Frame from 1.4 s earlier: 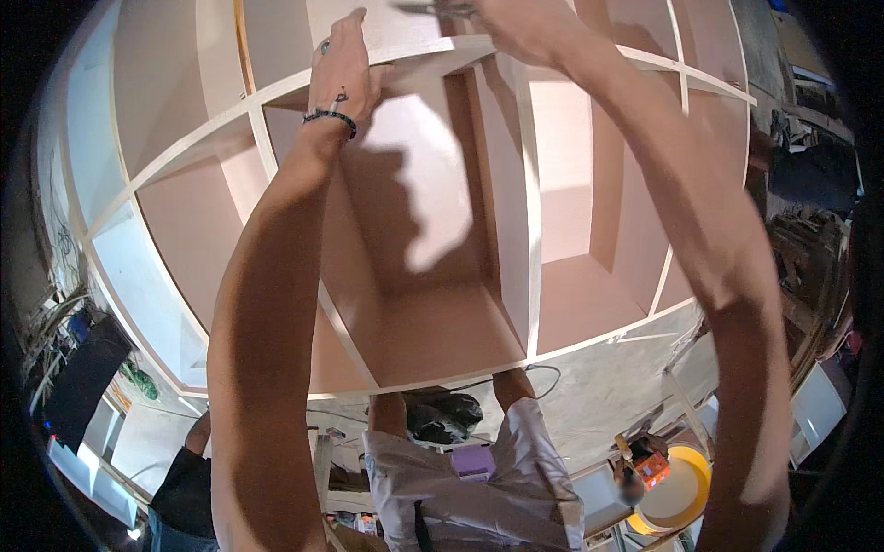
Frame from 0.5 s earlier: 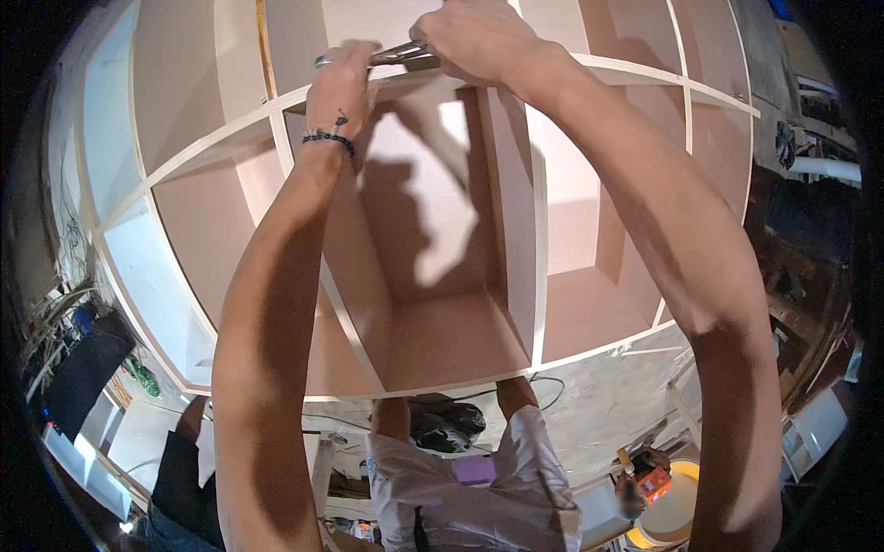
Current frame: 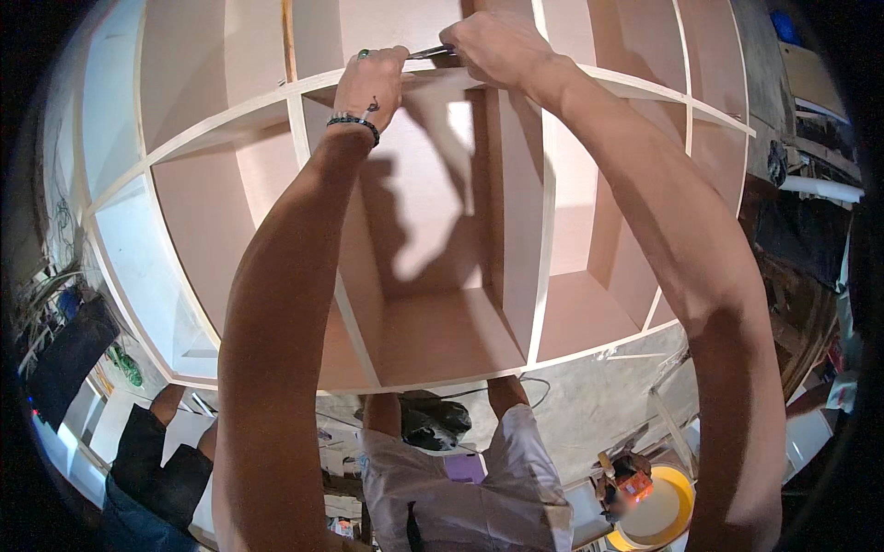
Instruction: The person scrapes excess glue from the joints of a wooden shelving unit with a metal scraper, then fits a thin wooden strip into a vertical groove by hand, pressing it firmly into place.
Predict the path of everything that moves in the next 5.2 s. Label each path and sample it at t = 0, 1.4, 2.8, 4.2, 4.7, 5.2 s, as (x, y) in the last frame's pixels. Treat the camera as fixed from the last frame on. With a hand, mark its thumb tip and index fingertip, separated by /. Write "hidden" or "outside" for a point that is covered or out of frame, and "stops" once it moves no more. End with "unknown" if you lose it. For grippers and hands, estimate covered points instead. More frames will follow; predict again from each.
flat metal scraper blade: (439, 52) (551, 49) (405, 87) (376, 94) (372, 100) (340, 112)
left hand: (400, 73)/(399, 59) (360, 90)/(350, 56) (234, 73)/(232, 89) (230, 83)/(236, 97) (240, 80)/(239, 110) (237, 84)/(235, 109)
right hand: (463, 46)/(462, 48) (556, 70)/(544, 69) (398, 93)/(384, 97) (369, 91)/(354, 107) (363, 97)/(354, 109) (344, 101)/(332, 112)

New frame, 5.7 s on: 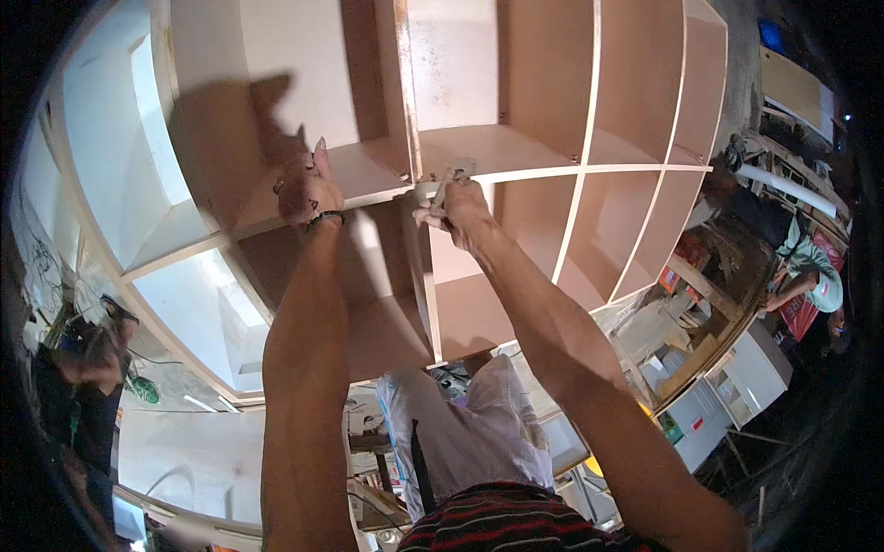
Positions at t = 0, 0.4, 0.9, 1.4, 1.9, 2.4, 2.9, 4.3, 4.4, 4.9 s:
flat metal scraper blade: (449, 182) (448, 175) (443, 179) (561, 263) (514, 316) (385, 215) (383, 199) (360, 195) (343, 201) (311, 215)
left hand: (318, 141)/(306, 153) (334, 136)/(323, 154) (337, 130)/(323, 135) (337, 130)/(321, 150) (338, 177)/(327, 178) (179, 173)/(186, 179) (184, 176)/(193, 193) (200, 172)/(207, 195) (200, 180)/(206, 203) (196, 187)/(203, 205)
right hand: (442, 176)/(426, 180) (432, 172)/(427, 173) (426, 176)/(426, 176) (556, 272)/(551, 269) (511, 325)/(512, 314) (385, 207)/(375, 207) (383, 189)/(363, 192) (348, 184)/(341, 194) (336, 194)/(328, 206) (309, 211)/(298, 225)

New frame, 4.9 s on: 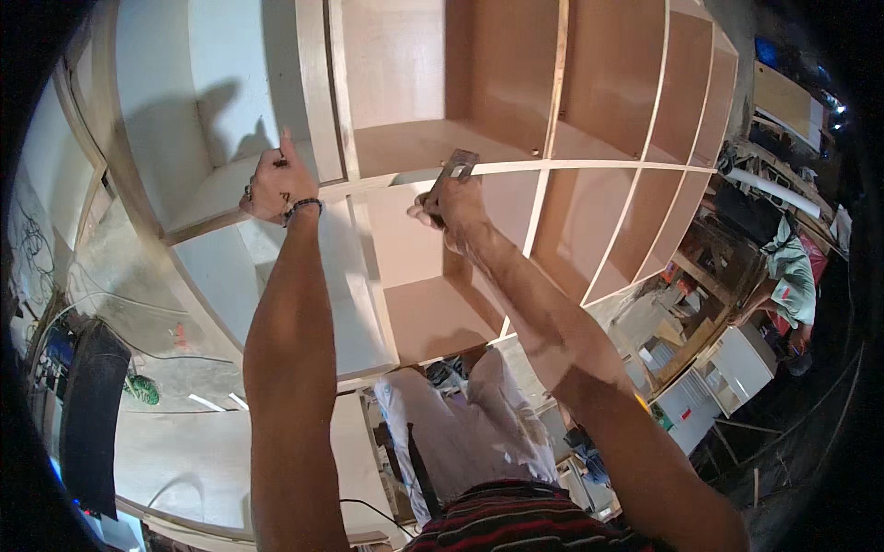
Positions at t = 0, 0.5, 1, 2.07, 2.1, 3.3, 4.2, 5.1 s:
flat metal scraper blade: (450, 179) (446, 171) (429, 171) (386, 195) (387, 191) (458, 187) (314, 176) (329, 169)
left hand: (293, 138)/(291, 162) (310, 124)/(309, 152) (311, 125)/(305, 150) (304, 130)/(300, 158) (304, 130)/(300, 158) (309, 143)/(295, 161) (303, 184)/(292, 162) (312, 185)/(304, 164)
right hand: (450, 176)/(431, 189) (435, 153)/(426, 170) (419, 169)/(407, 174) (383, 180)/(369, 187) (384, 180)/(370, 188) (463, 216)/(460, 208) (349, 178)/(334, 166) (371, 172)/(351, 158)

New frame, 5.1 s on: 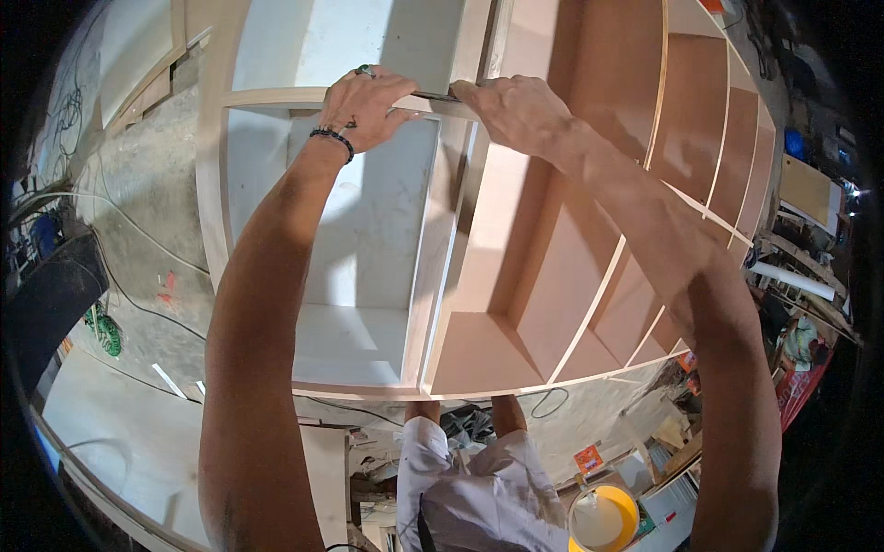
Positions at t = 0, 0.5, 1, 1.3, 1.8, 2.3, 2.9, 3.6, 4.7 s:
flat metal scraper blade: (442, 97) (449, 98) (462, 102) (467, 93) (544, 391) (550, 389) (484, 488) (494, 413) hidden
left hand: (413, 113)/(411, 89) (406, 114)/(407, 94) (413, 113)/(417, 92) (414, 112)/(415, 78) (441, 110)/(439, 98) (437, 105)/(425, 93) (244, 274)/(216, 226) (221, 497)/(205, 485) (40, 230)/(45, 221)
right hand: (490, 111)/(470, 93) (496, 111)/(474, 94) (505, 118)/(481, 99) (510, 112)/(495, 94) (540, 402)/(534, 405) (543, 404)/(541, 402) (477, 490)/(479, 489) (492, 419)/(485, 413) (228, 506)/(246, 508)

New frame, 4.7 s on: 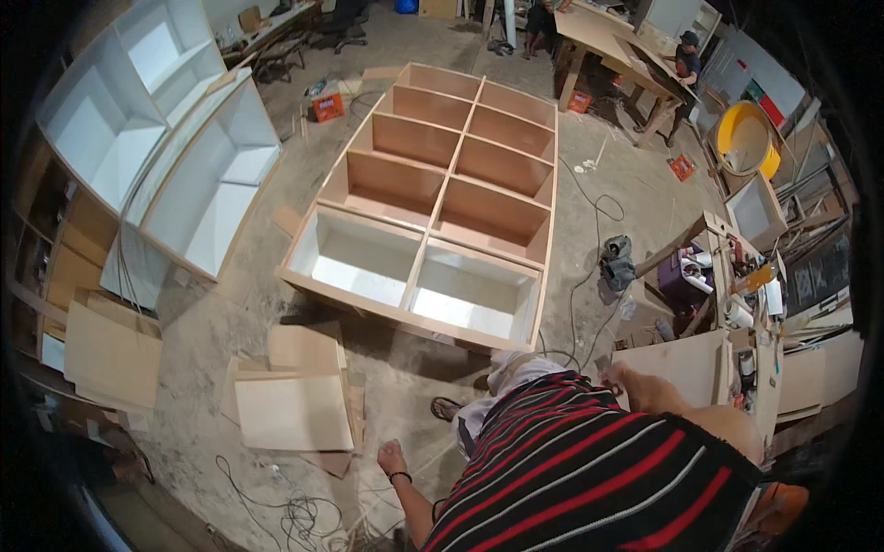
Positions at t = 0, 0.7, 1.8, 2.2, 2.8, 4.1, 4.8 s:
flat metal scraper blade: hidden (493, 311) (434, 256) (433, 257) (436, 257) (433, 270) (434, 272)
left hand: (395, 439)/(391, 441) (385, 440)/(379, 440) (361, 309)/(350, 283) (359, 310)/(351, 283) (351, 311)/(349, 286) (364, 311)/(352, 284) (361, 311)/(352, 284)
right hand: (596, 379)/(606, 376) (486, 302)/(492, 304) (433, 244)/(438, 247) (434, 248)/(438, 249) (435, 246)/(440, 248) (431, 260)/(437, 263) (431, 262)/(438, 264)

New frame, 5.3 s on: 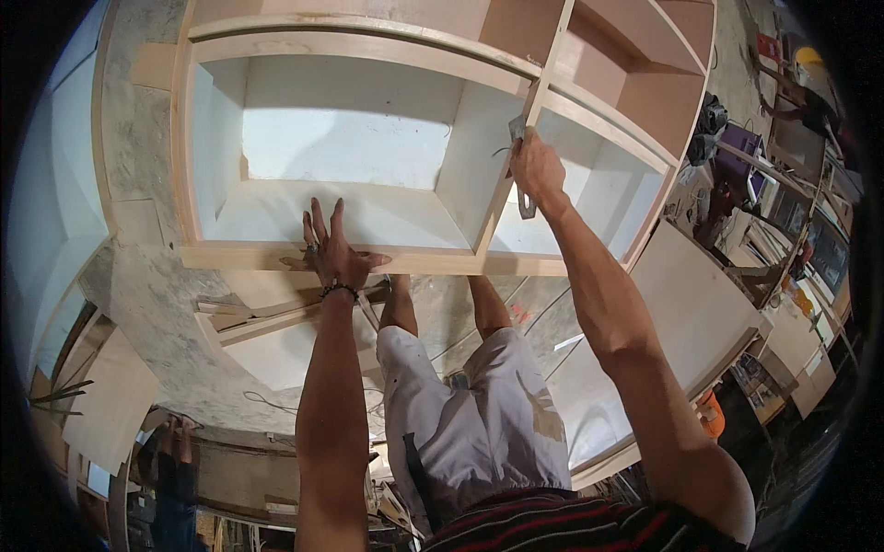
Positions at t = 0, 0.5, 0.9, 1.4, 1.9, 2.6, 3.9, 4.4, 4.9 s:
flat metal scraper blade: (522, 166) (515, 177) (511, 188) (509, 211) (503, 209) (505, 229) (498, 253) (491, 261) (492, 260)
right hand: (520, 144)/(528, 142) (511, 153)/(522, 156) (509, 163)/(520, 165) (503, 185)/(514, 185) (499, 184)/(510, 186) (499, 204)/(511, 205) (489, 229)/(501, 231) (486, 239)/(497, 241) (488, 238)/(499, 238)

